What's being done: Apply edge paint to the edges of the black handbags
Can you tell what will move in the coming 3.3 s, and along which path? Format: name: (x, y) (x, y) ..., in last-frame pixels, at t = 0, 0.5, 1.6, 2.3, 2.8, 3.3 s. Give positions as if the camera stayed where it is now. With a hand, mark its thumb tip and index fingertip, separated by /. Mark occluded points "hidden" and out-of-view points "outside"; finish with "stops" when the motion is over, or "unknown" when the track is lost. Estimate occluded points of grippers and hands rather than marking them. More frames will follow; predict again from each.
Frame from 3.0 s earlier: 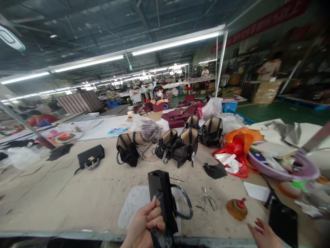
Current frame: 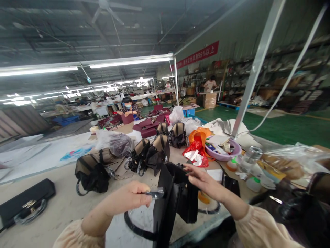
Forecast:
black handbag with wrapped handles: (174, 200) (169, 200) (166, 206) (173, 204) (167, 199) (172, 196)
right hand: (189, 180)/(183, 168) (177, 181)/(176, 189) (179, 193)/(179, 195) (186, 192)/(180, 190) (170, 211)/(174, 209) (172, 219)/(167, 198)

